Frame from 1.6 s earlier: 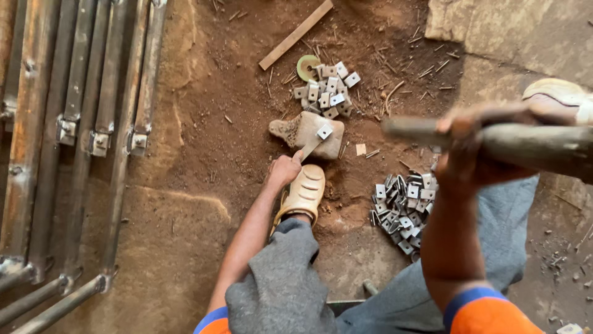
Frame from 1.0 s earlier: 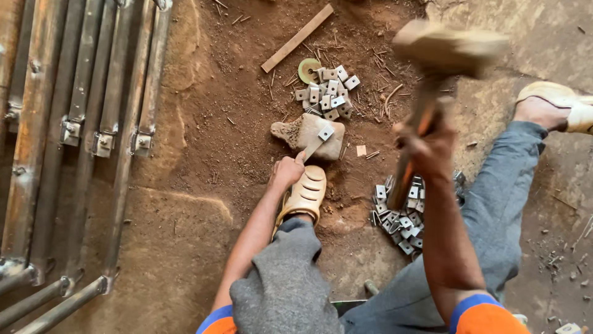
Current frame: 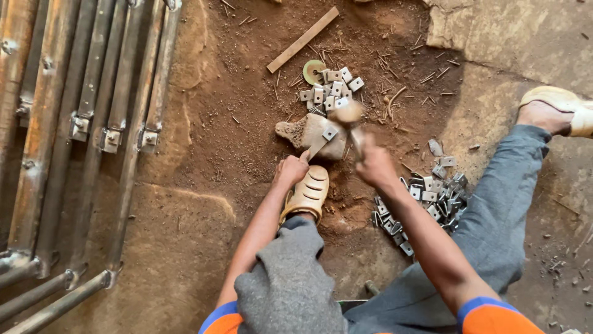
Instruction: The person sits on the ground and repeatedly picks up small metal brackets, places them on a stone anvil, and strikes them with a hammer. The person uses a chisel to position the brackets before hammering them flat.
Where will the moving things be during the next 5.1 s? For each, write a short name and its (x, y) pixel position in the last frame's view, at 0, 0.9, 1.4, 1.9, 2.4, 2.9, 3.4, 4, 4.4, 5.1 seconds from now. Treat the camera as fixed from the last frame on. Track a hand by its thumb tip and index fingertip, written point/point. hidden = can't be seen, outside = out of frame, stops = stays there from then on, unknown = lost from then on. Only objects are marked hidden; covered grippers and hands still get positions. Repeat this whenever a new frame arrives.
metal-handled sledge hammer: (355, 133) (386, 105) (379, 117) (357, 161) (350, 221) (354, 209) stops
flat metal chisel bar: (315, 148) (316, 144) (317, 147) (317, 150) (320, 134) (317, 149) (313, 164) (305, 160) (302, 155) (306, 148)
small metal bracket with hole: (329, 134) (331, 128) (331, 131) (331, 135) (341, 110) hidden hidden hidden hidden hidden
small metal bracket with hole: (448, 161) (448, 161) (448, 161) (448, 161) (448, 161) (448, 161) (453, 161) (364, 134) (342, 131) (331, 126)
left hand: (307, 151)/(298, 162) (309, 148)/(299, 159) (309, 150)/(299, 162) (310, 149)/(300, 161) (304, 155)/(300, 156) (302, 170)/(299, 167) (295, 181)/(295, 179) (287, 177)/(285, 180) (286, 166)/(283, 175) (288, 158)/(284, 172)
right hand: (362, 152)/(366, 135) (373, 139)/(387, 120) (368, 151)/(382, 127) (353, 186)/(365, 163) (350, 220)/(356, 209) (385, 198)/(396, 191) (449, 158)/(463, 156) (356, 138)/(364, 128) (339, 142)/(340, 127) (332, 130)/(337, 127)

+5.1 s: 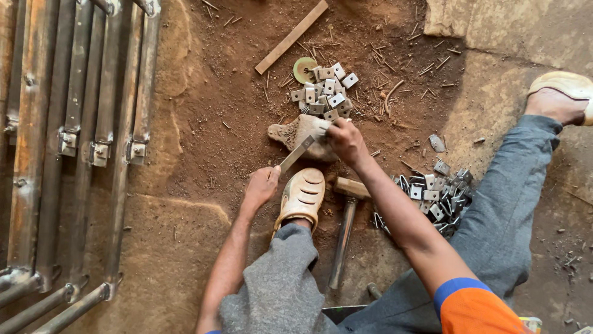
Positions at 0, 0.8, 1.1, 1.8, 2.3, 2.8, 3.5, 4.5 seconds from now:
metal-handled sledge hammer: (349, 212) (349, 212) (349, 212) (357, 207) (541, 167) (358, 131) (369, 123) (348, 147)
flat metal chisel bar: (296, 155) (301, 154) (301, 154) (305, 148) (306, 153) (304, 153) (309, 152) (309, 154)
left hand: (278, 167)/(275, 181) (288, 157)/(282, 177) (290, 158)/(283, 179) (291, 154)/(284, 169) (295, 157)/(288, 169) (294, 161)/(284, 172) (297, 156)/(289, 169) (297, 159)/(290, 171)
right hand: (321, 135)/(327, 131) (321, 140)/(314, 135) (326, 142)/(313, 132) (348, 220)/(353, 220) (435, 169)/(451, 154) (357, 164)/(364, 140) (368, 153)/(375, 135) (356, 167)/(355, 154)

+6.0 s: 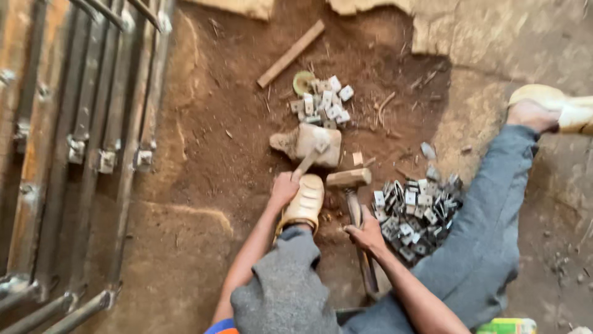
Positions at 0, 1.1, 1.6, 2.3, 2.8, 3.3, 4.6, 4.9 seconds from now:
metal-handled sledge hammer: (353, 206) (351, 226) (351, 226) (351, 226) (351, 226) (351, 226) (351, 227) (360, 221)
flat metal chisel bar: (308, 161) (302, 174) (306, 176) (287, 176) (282, 174) (298, 176) (308, 166) (307, 167)
small metal bracket with hole: hidden hidden hidden (353, 160) (326, 165) (322, 156) stops
left hand: (300, 170)/(295, 178) (292, 196)/(286, 197) (293, 199)/(289, 200) (279, 199)/(277, 200) (275, 197)/(272, 200) (286, 189)/(282, 206) (296, 171)/(286, 183) (295, 172)/(284, 183)
right hand: (348, 225)/(357, 206) (396, 196)/(404, 188) (403, 199)/(404, 197) (359, 160)/(358, 152) (333, 157)/(332, 160) (325, 161)/(320, 152) (342, 235)/(361, 228) (349, 224)/(351, 223)

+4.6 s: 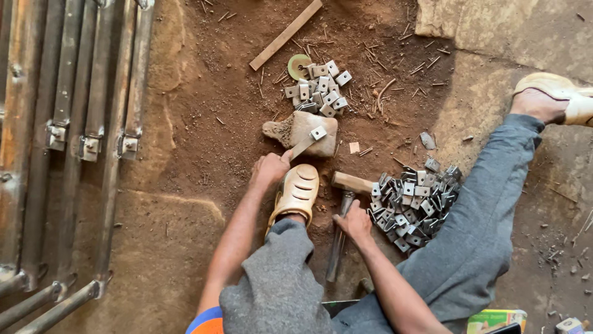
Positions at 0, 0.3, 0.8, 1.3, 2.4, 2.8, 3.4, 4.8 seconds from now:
metal-handled sledge hammer: (346, 207) (355, 201) (533, 150) (382, 103) (342, 137) (366, 125) (349, 136) (339, 205)
flat metal chisel bar: (302, 146) (301, 146) (301, 145) (300, 147) (303, 149) (301, 145) (304, 149) (293, 137)
right hand: (336, 215)/(355, 207) (343, 204)/(345, 203) (379, 155)/(390, 141) (369, 134)/(383, 115) (344, 151)/(351, 122) (348, 150)/(352, 133) (346, 161)/(352, 146) (359, 200)/(369, 191)

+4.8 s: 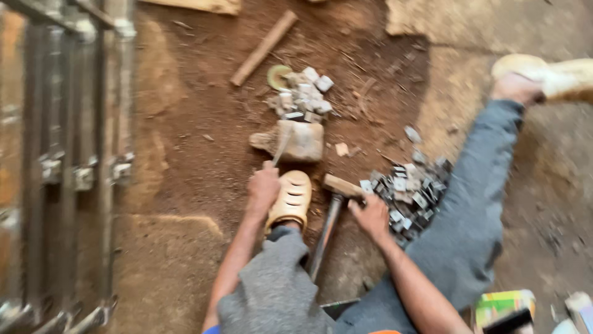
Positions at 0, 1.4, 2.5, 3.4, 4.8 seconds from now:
metal-handled sledge hammer: (334, 210) (334, 210) (334, 210) (499, 118) (377, 96)
flat metal chisel bar: (280, 149) (276, 162) (291, 154) stops
left hand: (275, 168)/(270, 171) (261, 182)/(261, 186) (278, 159)/(268, 171) (279, 158)/(271, 171) (282, 157)/(274, 170)
right hand: (352, 202)/(360, 192) (312, 142)/(313, 133) (331, 189)/(345, 182) (365, 154)/(372, 133) (341, 131)/(356, 111)

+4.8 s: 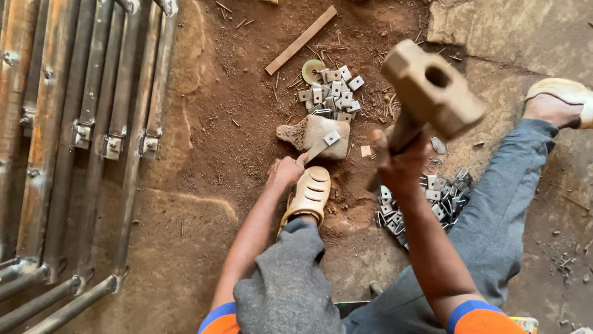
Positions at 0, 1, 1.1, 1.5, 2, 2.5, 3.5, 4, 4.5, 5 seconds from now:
metal-handled sledge hammer: (419, 109) (363, 132) (383, 128) (359, 171) (346, 215) (349, 211) (347, 203) (353, 204) stops
flat metal chisel bar: (316, 150) (315, 154) (316, 154) (317, 150) (317, 128) (309, 150) (307, 156) (312, 153) stops
small metal bracket with hole: (332, 137) (329, 142) (330, 141) (332, 138) (334, 101) hidden hidden hidden hidden hidden
left hand: (306, 155)/(295, 165) (304, 157)/(289, 167) (304, 156)/(292, 165) (306, 154)/(295, 165) (305, 152)/(301, 151) (296, 175)/(292, 172) (266, 218)/(257, 218) (266, 223)/(256, 223) stops
right hand: (375, 138)/(394, 121) (361, 153)/(371, 131) (363, 158)/(389, 137) (349, 193)/(363, 171) (343, 224)/(351, 214) (344, 223)/(352, 214) (344, 220)/(348, 211) (349, 221)/(353, 213) stops

